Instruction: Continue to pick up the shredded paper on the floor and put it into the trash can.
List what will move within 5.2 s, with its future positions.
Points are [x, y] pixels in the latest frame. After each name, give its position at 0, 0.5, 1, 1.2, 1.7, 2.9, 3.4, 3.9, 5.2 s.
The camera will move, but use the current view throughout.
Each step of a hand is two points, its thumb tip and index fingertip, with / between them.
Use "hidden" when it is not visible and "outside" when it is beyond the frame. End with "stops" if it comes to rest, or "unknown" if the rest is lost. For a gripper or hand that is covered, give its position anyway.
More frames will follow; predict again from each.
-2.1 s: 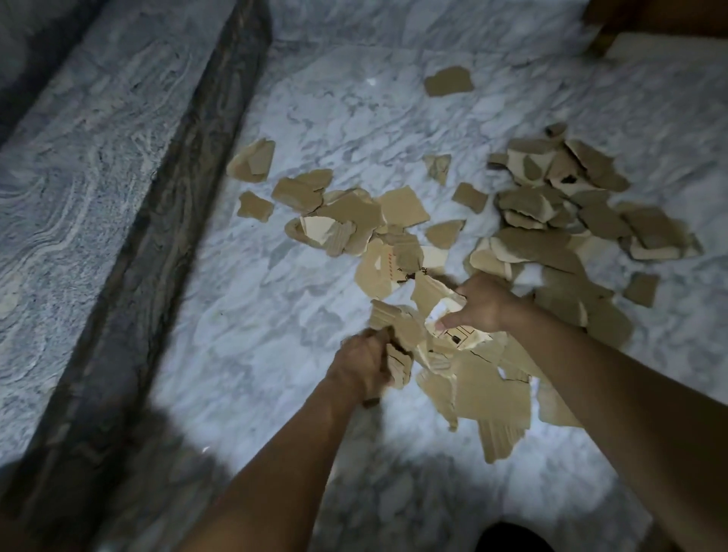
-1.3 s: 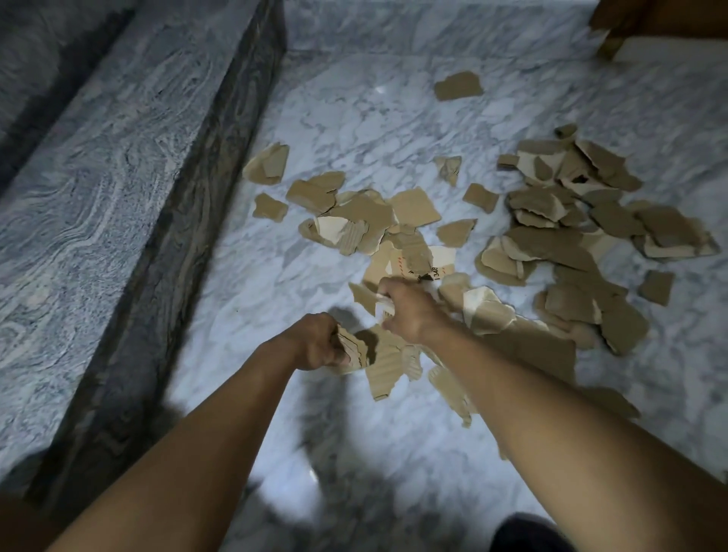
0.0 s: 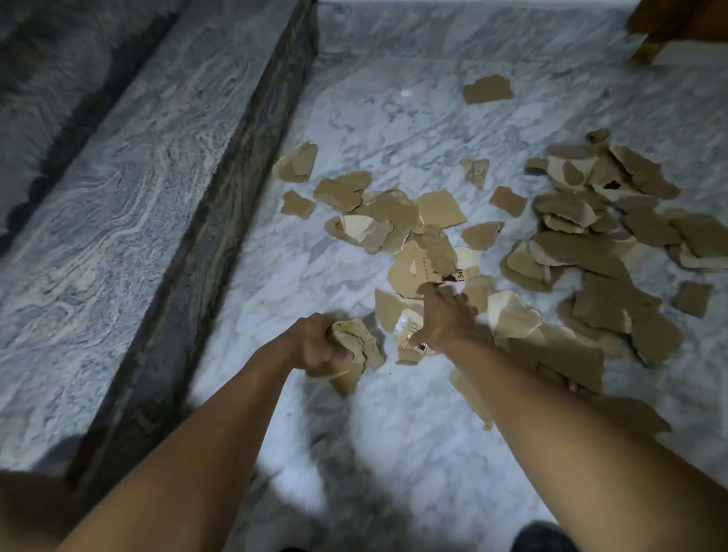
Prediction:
bunch of torn cardboard pieces: [348, 353] [365, 344] [400, 353] [404, 351] [468, 403] [509, 448] [524, 442] [514, 350] [513, 356]
bunch of torn cardboard pieces with white label: [407, 324] [454, 303] [452, 332] [478, 316] [569, 354] [674, 413] [612, 420] [612, 435] [646, 415]
left hand: [349, 355]/[347, 332] [362, 345]/[359, 334] [403, 358]/[393, 342] [411, 355]/[398, 340] [476, 404]/[492, 365] [508, 459]/[513, 438] [544, 425]/[526, 425] [517, 353]/[515, 314] [522, 360]/[535, 330]
right hand: [411, 345]/[425, 297] [446, 314]/[460, 288] [460, 354]/[464, 321] [470, 336]/[488, 292] [567, 378]/[580, 343] [653, 435]/[679, 402] [617, 447]/[624, 381] [623, 465]/[601, 396] [639, 440]/[649, 401]

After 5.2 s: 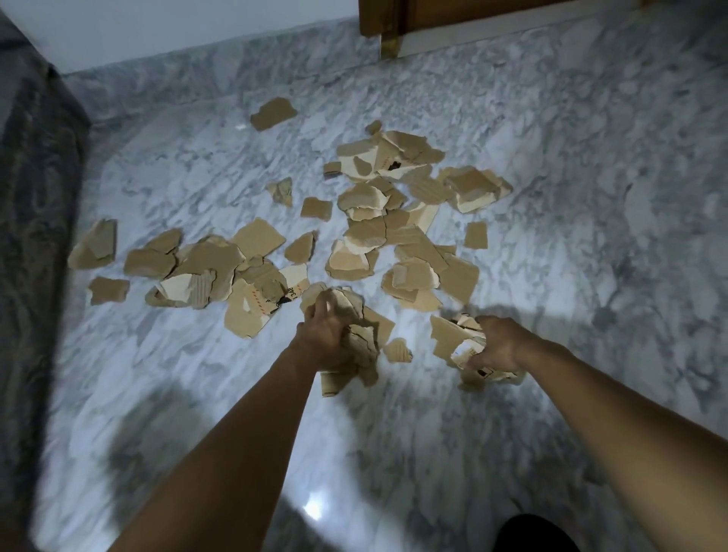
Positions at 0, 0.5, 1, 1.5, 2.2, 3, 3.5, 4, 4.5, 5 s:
bunch of torn cardboard pieces: [353, 348] [338, 356] [347, 347] [354, 343] [303, 339] [311, 325] [321, 324] [326, 323] [405, 308] [406, 315]
bunch of torn cardboard pieces with white label: [466, 347] [387, 357] [426, 344] [411, 346] [407, 354] [365, 342] [400, 288] [403, 296] [478, 323] [481, 323]
left hand: [359, 349]/[365, 317] [350, 365]/[339, 326] [368, 350]/[346, 324] [362, 333]/[357, 320] [314, 345]/[306, 333] [319, 334]/[320, 300] [319, 327]/[319, 304] [319, 322]/[324, 296] [414, 321]/[417, 290] [416, 324]/[411, 302]
right hand: [464, 372]/[468, 333] [393, 380]/[396, 324] [423, 370]/[427, 314] [419, 368]/[415, 316] [413, 380]/[401, 326] [356, 366]/[381, 305] [406, 316]/[408, 263] [409, 317]/[412, 274] [484, 332]/[488, 313] [489, 334]/[496, 319]

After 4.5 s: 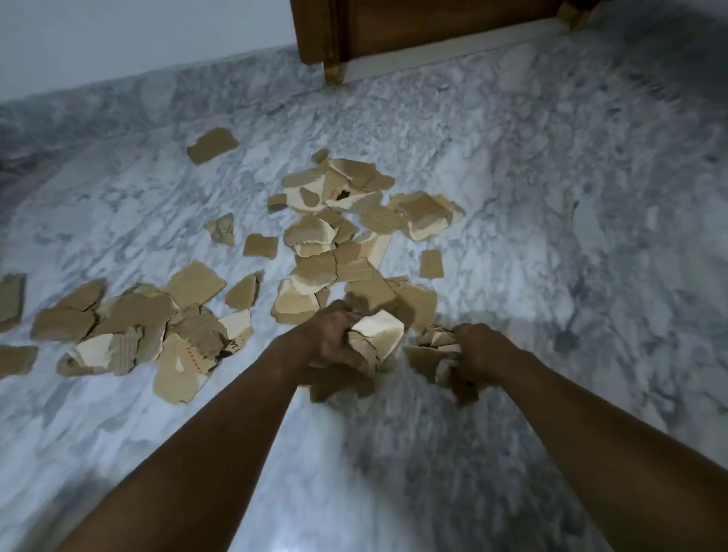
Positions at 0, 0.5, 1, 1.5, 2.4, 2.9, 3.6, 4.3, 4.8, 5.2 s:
bunch of torn cardboard pieces: [358, 355] [359, 361] [261, 387] [278, 381] [314, 371] [310, 338] outside hidden hidden hidden
bunch of torn cardboard pieces with white label: [439, 362] [440, 362] [354, 349] [362, 359] [411, 311] [414, 334] outside hidden hidden hidden
left hand: [368, 370]/[371, 332] [371, 371]/[366, 346] [280, 387]/[275, 359] [298, 381]/[289, 352] [336, 370]/[328, 340] [330, 337]/[317, 318] outside unknown
right hand: [446, 372]/[449, 349] [451, 375]/[457, 355] [343, 374]/[366, 321] [351, 384]/[379, 338] [404, 333]/[424, 287] [389, 350]/[406, 314] outside unknown

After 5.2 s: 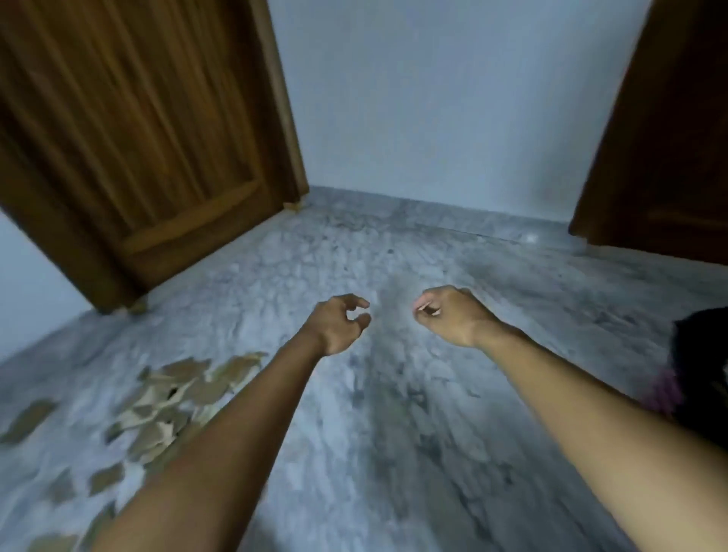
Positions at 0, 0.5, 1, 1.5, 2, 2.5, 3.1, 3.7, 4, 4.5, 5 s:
bunch of brown cardboard scraps: hidden [166, 454] [195, 449] [216, 443] [146, 470] [175, 437] [207, 393] [159, 406] [164, 427] [205, 412] [215, 400]
stack of brown cardboard scraps: hidden [202, 477] [240, 482] [252, 435] [215, 453] [227, 408] [251, 413] [236, 419] [235, 421] [224, 373] [221, 374]
left hand: [371, 314]/[370, 306] [154, 390]/[164, 383] [195, 481]/[195, 467] [213, 472]/[214, 434] [160, 478]/[147, 483] [194, 438]/[178, 434] [216, 409]/[204, 388] [179, 412]/[170, 408] [189, 425]/[179, 429] [218, 416]/[200, 417] [227, 414]/[214, 399]
right hand: [414, 313]/[412, 313] [213, 408]/[215, 394] [252, 485]/[238, 478] [266, 439]/[267, 427] [223, 457]/[224, 447] [233, 412]/[240, 402] [263, 424]/[250, 398] [233, 430]/[233, 401] [230, 416]/[236, 403] [230, 382]/[237, 369] [235, 384]/[232, 363]

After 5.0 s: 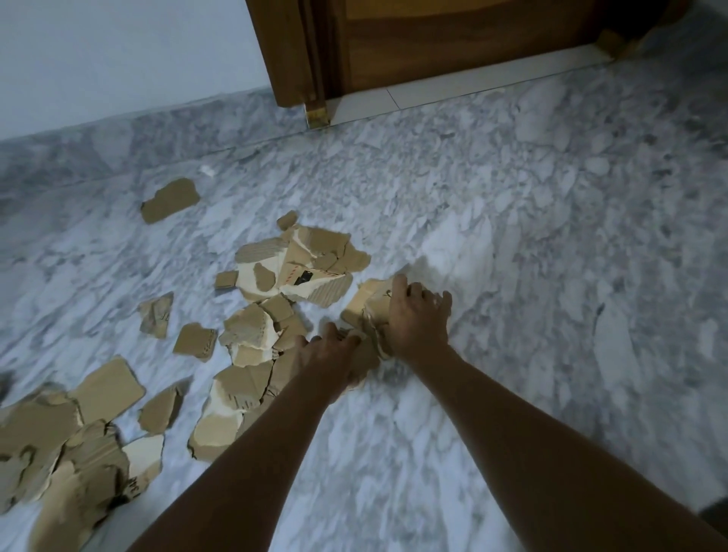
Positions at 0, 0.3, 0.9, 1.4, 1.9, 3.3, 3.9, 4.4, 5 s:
bunch of brown cardboard scraps: [355, 355] [345, 373] [408, 347] [328, 365] [315, 354] [263, 217] [296, 203] [243, 244] [304, 255]
stack of brown cardboard scraps: [381, 313] [424, 308] [470, 345] [376, 316] [386, 290] [382, 278] [378, 286] [318, 241] [398, 234]
left hand: [359, 374]/[354, 334] [352, 371]/[345, 350] [402, 365]/[405, 331] [329, 387]/[318, 371] [317, 376]/[314, 352] [272, 225]/[255, 228] [298, 212]/[289, 215] [252, 252]/[242, 257] [302, 270]/[296, 258]
right hand: [390, 331]/[403, 299] [429, 318]/[448, 314] [465, 351]/[478, 341] [365, 324]/[374, 296] [364, 294]/[382, 270] [351, 273]/[369, 261] [366, 301]/[375, 269] [305, 245]/[319, 227] [390, 242]/[401, 221]

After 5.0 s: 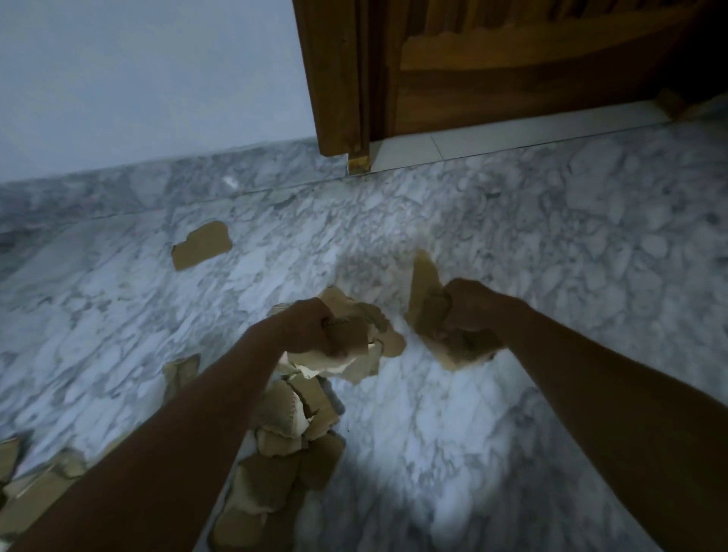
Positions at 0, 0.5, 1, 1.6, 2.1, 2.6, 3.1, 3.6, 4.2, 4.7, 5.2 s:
bunch of brown cardboard scraps: [344, 338] [355, 344] [275, 337] [285, 328] [351, 334] [357, 330] [308, 315] [321, 344] [371, 372] stops
stack of brown cardboard scraps: [444, 321] [441, 344] [346, 338] [392, 344] [435, 361] [438, 365] [397, 349] [399, 356] [433, 390] [430, 391] [442, 390]
left hand: [342, 357]/[335, 340] [350, 365]/[345, 342] [282, 351]/[268, 338] [287, 343]/[277, 321] [357, 356]/[332, 332] [364, 351]/[338, 313] [310, 335]/[285, 295] [317, 373]/[313, 362] [366, 399]/[360, 377] stops
right hand: [436, 332]/[447, 304] [428, 351]/[440, 331] [339, 357]/[342, 320] [384, 352]/[388, 324] [424, 372]/[437, 337] [429, 371]/[440, 336] [397, 357]/[395, 328] [394, 367]/[405, 352] [429, 410]/[435, 369] [429, 410]/[434, 373] [438, 410]/[435, 363]

